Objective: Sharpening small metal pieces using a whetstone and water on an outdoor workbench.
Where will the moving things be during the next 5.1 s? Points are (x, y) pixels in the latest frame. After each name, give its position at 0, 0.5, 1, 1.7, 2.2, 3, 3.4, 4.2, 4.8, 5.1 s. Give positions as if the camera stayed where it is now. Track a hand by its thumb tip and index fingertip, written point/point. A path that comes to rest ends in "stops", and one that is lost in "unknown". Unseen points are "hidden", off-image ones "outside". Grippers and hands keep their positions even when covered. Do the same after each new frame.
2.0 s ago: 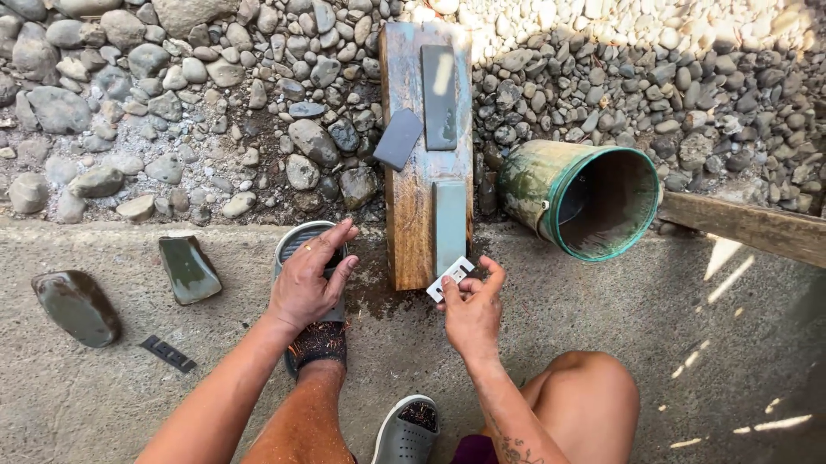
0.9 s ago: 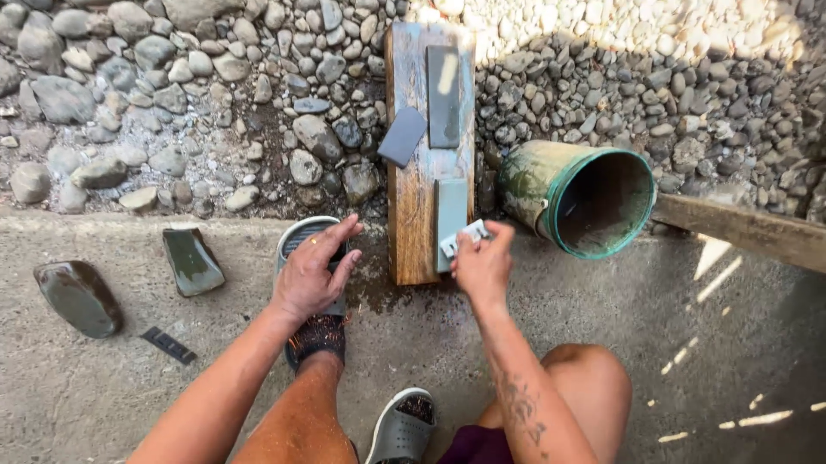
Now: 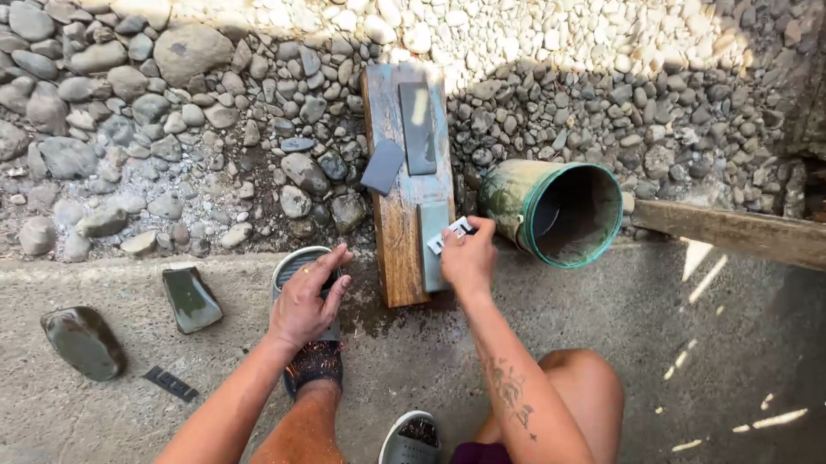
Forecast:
small silver clipper blade: (450, 235) (439, 275) (444, 261) (443, 262) (437, 284) (435, 285) (431, 287) (438, 270) (430, 256) (431, 256)
right hand: (446, 245)/(469, 233) (442, 265)/(461, 249) (442, 264)/(462, 246) (440, 271)/(459, 259) (432, 286)/(452, 278) (434, 271)/(456, 263) (430, 275)/(449, 261) (441, 281)/(446, 277) (409, 259)/(453, 226) (422, 261)/(457, 233)

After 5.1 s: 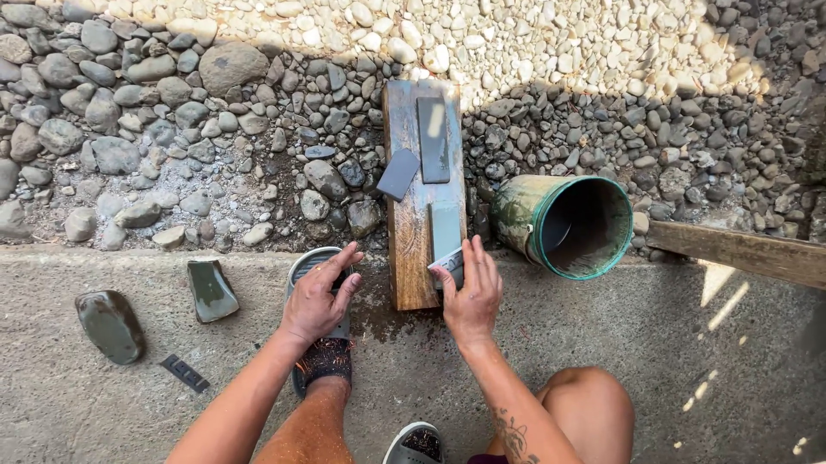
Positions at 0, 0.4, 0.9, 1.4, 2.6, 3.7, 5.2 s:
small silver clipper blade: (447, 262) (441, 266) (442, 226) (438, 282) (444, 273) (448, 301) (438, 291)
left hand: (356, 277)/(352, 240) (356, 276)/(351, 240) (355, 276)/(350, 240) (353, 273)/(349, 237) (356, 277)/(353, 241) (444, 342)/(456, 265) (444, 329)/(448, 255)
right hand: (438, 267)/(473, 240) (439, 271)/(458, 237) (440, 238)/(455, 202) (442, 278)/(453, 243) (440, 270)/(464, 237) (442, 321)/(435, 295) (551, 207)/(554, 201)

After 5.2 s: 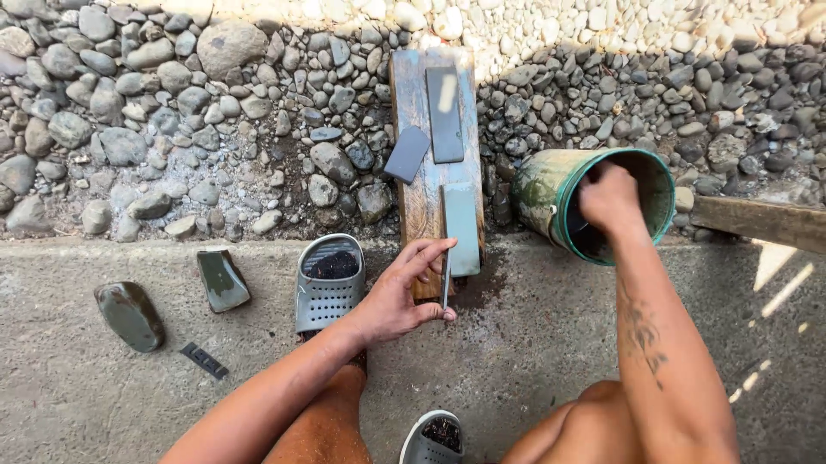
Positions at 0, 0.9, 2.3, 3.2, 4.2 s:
small silver clipper blade: (447, 281) (482, 272) (491, 303) (500, 269) (447, 159)
light blue-green whetstone: (461, 228) (461, 228) (461, 228) (461, 228) (424, 129)
small dark slate whetstone: (407, 153) (407, 153) (407, 153) (407, 153) (411, 239)
left hand: (453, 321)/(458, 243) (496, 319)/(477, 245) (481, 345)/(506, 260) (459, 234)/(461, 194) (411, 239)/(399, 217)
right hand: (583, 180)/(587, 172) (529, 271)/(511, 262) (503, 297)/(473, 287) (504, 272)/(490, 265) (424, 161)/(470, 143)

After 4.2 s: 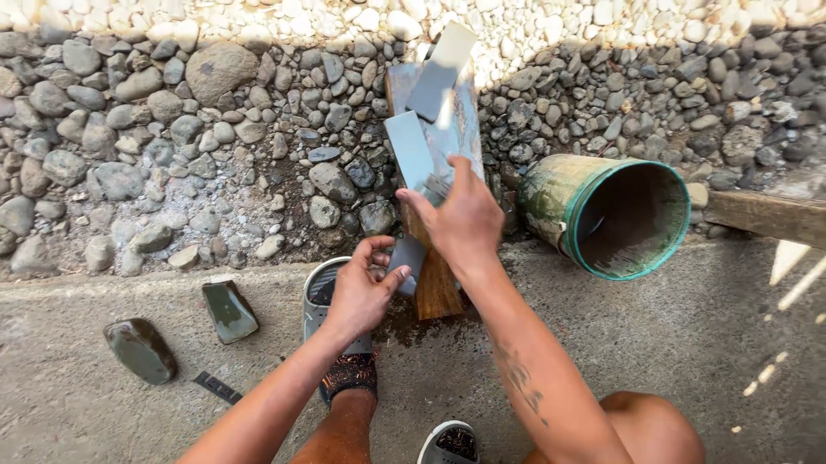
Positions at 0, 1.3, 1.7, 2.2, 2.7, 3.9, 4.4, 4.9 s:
small silver clipper blade: (438, 187) (487, 284) (474, 283) (473, 287) (476, 247) (474, 287) (481, 257) (462, 293)
small dark slate whetstone: (407, 264) (459, 273) stops
left hand: (406, 267)/(393, 244) (431, 308)/(414, 255) (376, 288)/(355, 250) (371, 283)/(354, 246) (374, 283)/(358, 249) stops
right hand: (414, 191)/(461, 170) (483, 279)/(487, 276) (469, 292)/(496, 261) (467, 281)/(496, 258) (471, 259)/(498, 244) (470, 280)/(501, 267) (473, 261)/(504, 250) (460, 285)/(485, 268)

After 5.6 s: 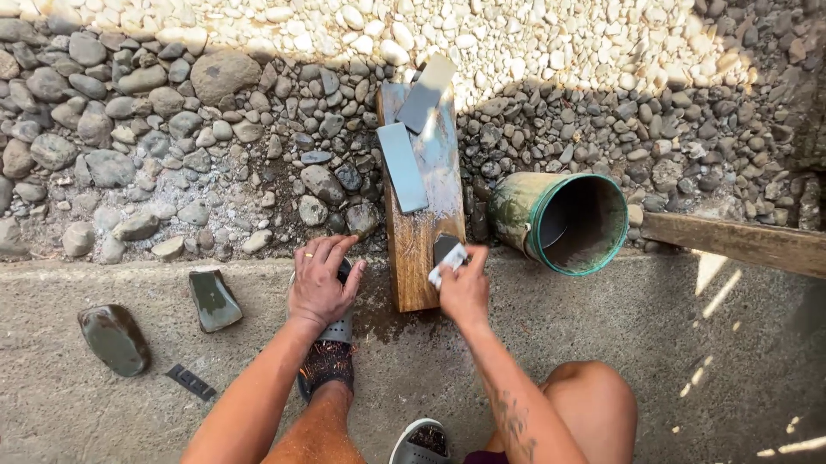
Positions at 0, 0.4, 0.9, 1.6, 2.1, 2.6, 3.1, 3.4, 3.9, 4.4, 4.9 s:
small silver clipper blade: (448, 264) (455, 243) (446, 275) (450, 278) (452, 249) (438, 279) (443, 253) (446, 248) (443, 280) (456, 239) (450, 270)
right hand: (443, 269)/(465, 254) (450, 254)/(473, 242) (446, 266)/(470, 254) (445, 272)/(471, 260) (446, 251)/(474, 243) (436, 269)/(461, 259) (438, 258)/(463, 248) (442, 258)/(464, 248) (441, 269)/(464, 258) (451, 250)/(475, 243) (448, 265)/(472, 255)

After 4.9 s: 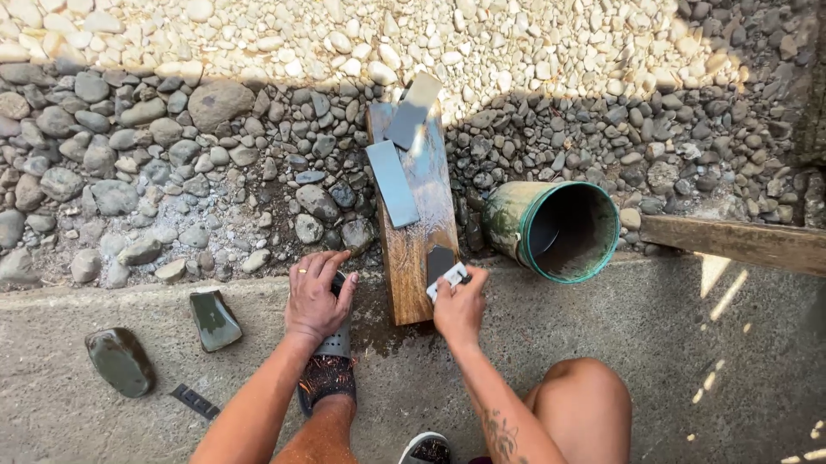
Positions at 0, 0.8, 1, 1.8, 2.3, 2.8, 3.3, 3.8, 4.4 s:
small silver clipper blade: (447, 281) (447, 253) (440, 289) (442, 257) (430, 293) (436, 261) (435, 287) (448, 259) (447, 253)
right hand: (444, 276)/(468, 265) (440, 263)/(465, 252) (438, 276)/(463, 266) (435, 266)/(459, 263) (430, 278)/(452, 272) (432, 266)/(453, 263) (435, 275)/(455, 270) (444, 259)/(467, 254) (443, 259)/(468, 252)

